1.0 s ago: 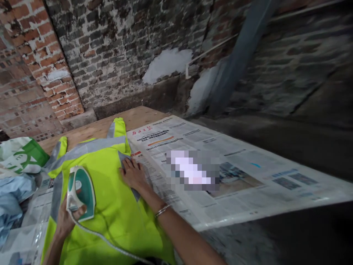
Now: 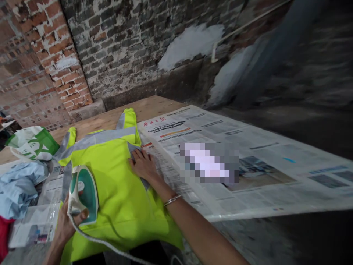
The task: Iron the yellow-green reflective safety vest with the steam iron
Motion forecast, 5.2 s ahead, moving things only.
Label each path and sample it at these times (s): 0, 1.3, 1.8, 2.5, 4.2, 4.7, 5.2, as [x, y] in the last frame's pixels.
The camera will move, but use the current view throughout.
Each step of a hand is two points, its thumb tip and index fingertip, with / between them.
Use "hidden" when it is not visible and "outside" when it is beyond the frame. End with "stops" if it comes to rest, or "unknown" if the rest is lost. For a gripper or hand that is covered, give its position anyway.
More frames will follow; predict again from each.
green and white steam iron: [83, 194] hidden hidden [119, 149] [113, 178] [119, 154] [112, 195]
right hand: [130, 159]/[132, 152] [138, 159]/[133, 158] [137, 158]/[134, 160] [134, 154]/[130, 150] [133, 154]/[129, 149] [133, 151]/[130, 149] [134, 154]/[131, 150]

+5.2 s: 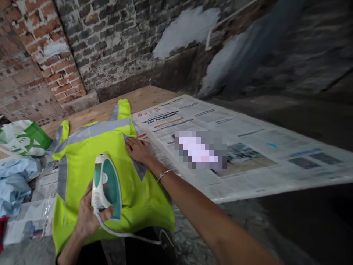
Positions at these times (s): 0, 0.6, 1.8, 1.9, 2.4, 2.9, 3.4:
green and white steam iron: [106, 187] [74, 174] [99, 150] [104, 145] [103, 172] [112, 143] hidden
left hand: [114, 208]/[108, 191] [79, 185]/[73, 176] [104, 154]/[99, 147] [109, 151]/[103, 144] [109, 185]/[104, 172] [117, 152]/[112, 144] unknown
right hand: [128, 146]/[125, 141] [124, 147]/[125, 142] [131, 172]/[129, 160] [131, 172]/[129, 160] [131, 171]/[129, 160] [134, 173]/[130, 161] [136, 173]/[130, 161]

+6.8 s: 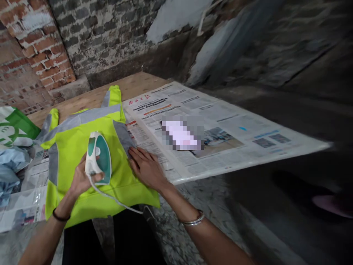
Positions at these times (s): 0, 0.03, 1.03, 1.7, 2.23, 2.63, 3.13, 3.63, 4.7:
green and white steam iron: [98, 158] [96, 162] [85, 145] [104, 158] [99, 144] [96, 136] [77, 144] [66, 163] [100, 161]
left hand: [102, 174]/[96, 160] [99, 178]/[94, 164] [90, 155]/[85, 146] [110, 173]/[104, 159] unknown

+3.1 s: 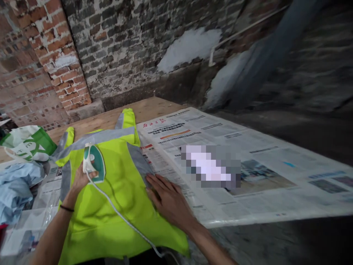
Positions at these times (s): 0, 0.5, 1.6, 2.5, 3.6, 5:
green and white steam iron: [93, 163] [81, 181] [116, 184] [99, 190] [108, 188] hidden
left hand: [97, 173]/[93, 163] [85, 191]/[81, 181] [124, 198]/[117, 184] [105, 207]/[99, 191] [115, 206]/[108, 192] unknown

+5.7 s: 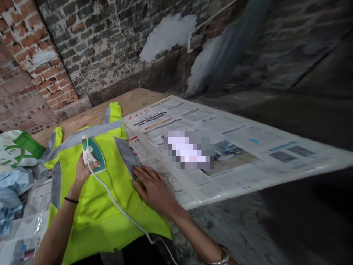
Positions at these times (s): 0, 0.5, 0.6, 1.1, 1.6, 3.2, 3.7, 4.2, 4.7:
green and white steam iron: [93, 155] [107, 176] [106, 168] [99, 163] [68, 169] hidden [72, 179] [79, 189] [87, 200]
left hand: [99, 162]/[93, 155] [113, 194]/[106, 178] [112, 181]/[106, 169] [103, 174]/[98, 163] [72, 176]/[68, 170] unknown
right hand: [135, 181]/[130, 171] [134, 180]/[130, 171] [135, 181]/[130, 171] [137, 181]/[131, 172] [138, 182]/[132, 172] [154, 194]/[144, 184] stops

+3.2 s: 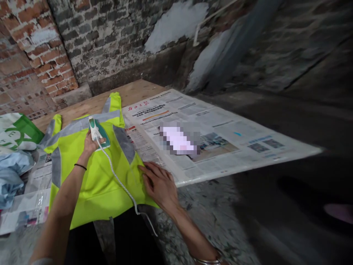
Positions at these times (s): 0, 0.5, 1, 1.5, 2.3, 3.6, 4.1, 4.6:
green and white steam iron: hidden [70, 161] [77, 169] [85, 179] hidden hidden hidden hidden
right hand: [145, 175]/[136, 167] [145, 175]/[136, 167] [145, 176]/[137, 168] [145, 176]/[138, 169] [121, 155]/[119, 148] [125, 155]/[121, 146] stops

